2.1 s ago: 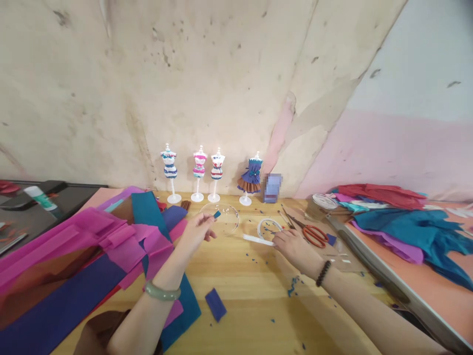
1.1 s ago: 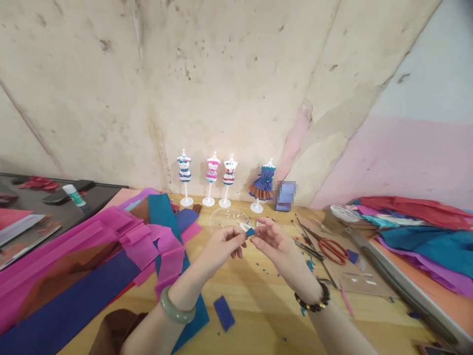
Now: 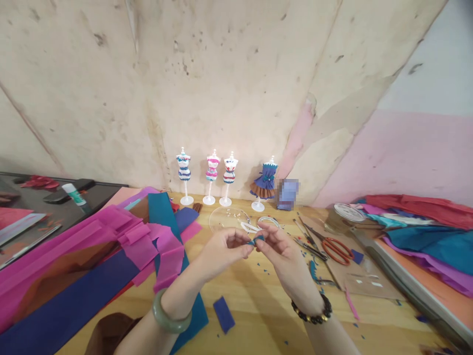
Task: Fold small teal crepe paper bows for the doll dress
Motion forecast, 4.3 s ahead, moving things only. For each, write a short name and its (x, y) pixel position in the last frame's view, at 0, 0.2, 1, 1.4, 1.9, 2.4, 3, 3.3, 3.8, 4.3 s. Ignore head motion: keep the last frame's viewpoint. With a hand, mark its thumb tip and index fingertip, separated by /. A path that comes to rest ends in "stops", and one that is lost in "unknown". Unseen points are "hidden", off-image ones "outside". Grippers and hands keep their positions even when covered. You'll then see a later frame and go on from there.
small teal crepe paper bow: (257, 240) (256, 237) (261, 247) (259, 244) (259, 249) (254, 249) (255, 250) (263, 250) (252, 234) (256, 249)
left hand: (255, 248)/(252, 245) (249, 243)/(252, 244) (247, 245)/(253, 247) (246, 245)/(252, 246) (246, 249)/(253, 252) (246, 248)/(247, 247) (251, 251)/(259, 250) (253, 250)/(258, 257) (250, 238)/(245, 242) (253, 250)/(252, 254)
right hand: (257, 241)/(257, 226) (261, 242)/(259, 225) (265, 250)/(258, 234) (261, 254)/(258, 237) (263, 251)/(258, 252) (257, 253)/(249, 250) (255, 252)/(252, 254) (251, 257)/(253, 254) (260, 244)/(258, 228) (262, 255)/(248, 234)

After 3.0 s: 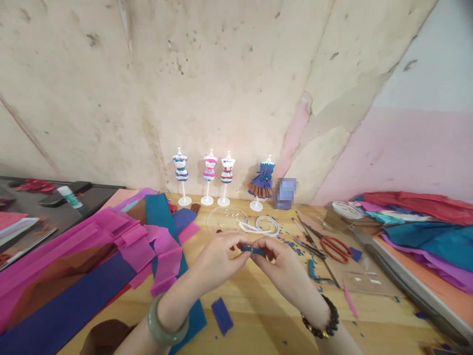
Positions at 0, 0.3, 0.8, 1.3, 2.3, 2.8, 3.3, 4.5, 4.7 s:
small teal crepe paper bow: (252, 250) (259, 250) (249, 234) (252, 249) stops
left hand: (248, 251)/(255, 250) (250, 250)/(255, 257) (246, 239)/(242, 242) (250, 250)/(249, 254) (247, 233)/(249, 247) (250, 246)/(246, 247) (251, 249)/(247, 248) (254, 247)/(248, 246) (254, 251)/(250, 249)
right hand: (252, 252)/(249, 254) (248, 258)/(250, 254) (257, 243)/(255, 228) (259, 255)/(244, 235) (259, 246)/(259, 220) (260, 242)/(260, 218) (256, 246)/(257, 221) (258, 250)/(255, 223) (254, 252)/(255, 220)

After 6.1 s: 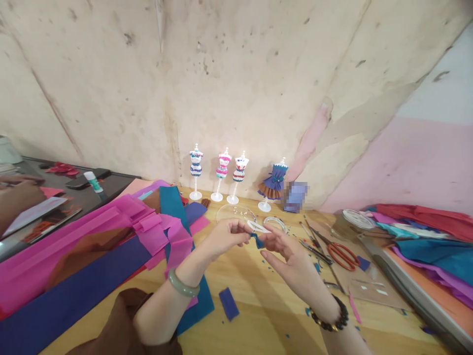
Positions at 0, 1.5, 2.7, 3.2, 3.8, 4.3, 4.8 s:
left hand: (253, 238)/(251, 235) (256, 247)/(262, 233) (264, 245)/(263, 241) (262, 244)/(263, 249) (259, 245)/(261, 247) (258, 247)/(260, 250) (265, 250)/(263, 250)
right hand: (265, 249)/(263, 226) (263, 245)/(260, 229) (267, 243)/(262, 246) (264, 245)/(261, 241) (265, 244)/(263, 238) (266, 246)/(261, 247) (267, 246)/(263, 249)

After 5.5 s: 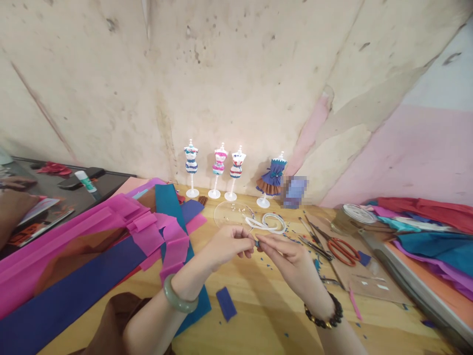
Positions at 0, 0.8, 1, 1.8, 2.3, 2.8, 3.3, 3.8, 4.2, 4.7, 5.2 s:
small teal crepe paper bow: (258, 244) (264, 245) (256, 242) (245, 249) (245, 249) (245, 249) (245, 249) (244, 250) (249, 251) (242, 235) (249, 230)
left hand: (253, 246)/(254, 249) (259, 248)/(265, 249) (253, 243)/(256, 245) (235, 246)/(229, 253) (235, 227)/(224, 236) (235, 221)/(223, 237) (236, 232)/(233, 240) (244, 256)/(242, 255) (241, 252)/(241, 256) (242, 240)/(243, 239) (246, 236)/(246, 221)
right hand: (262, 245)/(250, 239) (273, 248)/(265, 227) (266, 246)/(260, 222) (264, 248)/(270, 264) (286, 242)/(294, 251) (290, 229)/(280, 222) (271, 229)/(269, 231) (285, 277)/(276, 269) (257, 256)/(249, 239) (248, 238)/(245, 237) (257, 233)/(252, 233)

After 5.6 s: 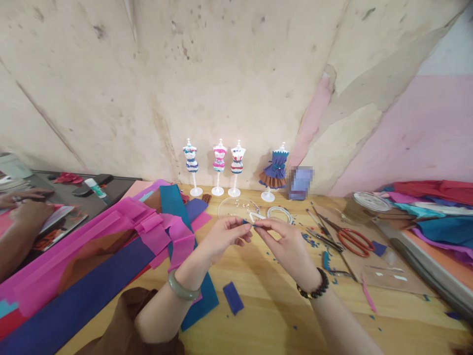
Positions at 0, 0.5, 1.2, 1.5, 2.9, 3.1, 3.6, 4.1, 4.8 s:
small teal crepe paper bow: (249, 224) (250, 224) (252, 231) (253, 231) (250, 226) (251, 226) (251, 229) (253, 228) (258, 235)
left hand: (253, 226)/(251, 231) (252, 226)/(249, 231) (259, 235)/(260, 235) (259, 237)/(260, 239) (255, 227)/(255, 227) (256, 228)/(254, 230) (256, 229)/(254, 231) (258, 230)/(257, 230) (262, 233)/(262, 235)
right hand: (258, 228)/(252, 227) (259, 229)/(254, 225) (257, 229)/(252, 227) (258, 228)/(254, 232) (258, 227)/(256, 215) (256, 231)/(255, 215) (259, 228)/(258, 213) (261, 226)/(258, 214) (259, 229)/(257, 232)

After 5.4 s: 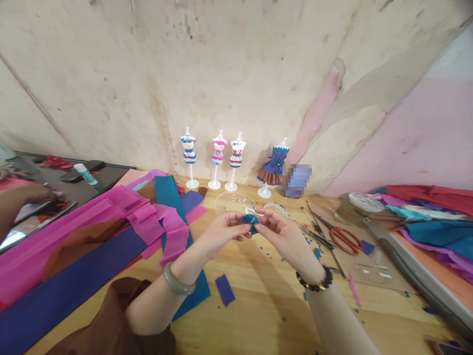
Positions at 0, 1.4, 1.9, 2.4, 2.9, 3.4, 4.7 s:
small teal crepe paper bow: (251, 222) (247, 220) (247, 220) (249, 229) (251, 236) (250, 239) (254, 236)
left hand: (256, 227)/(253, 224) (253, 222)/(251, 220) (253, 221)/(250, 221) (258, 234)/(259, 235) (258, 242)/(259, 242) (256, 247)/(257, 247) (258, 246)/(262, 239)
right hand: (255, 225)/(253, 212) (247, 231)/(249, 209) (250, 228)/(251, 209) (257, 225)/(256, 207) (259, 234)/(254, 204) (257, 237)/(251, 208) (258, 230)/(252, 209)

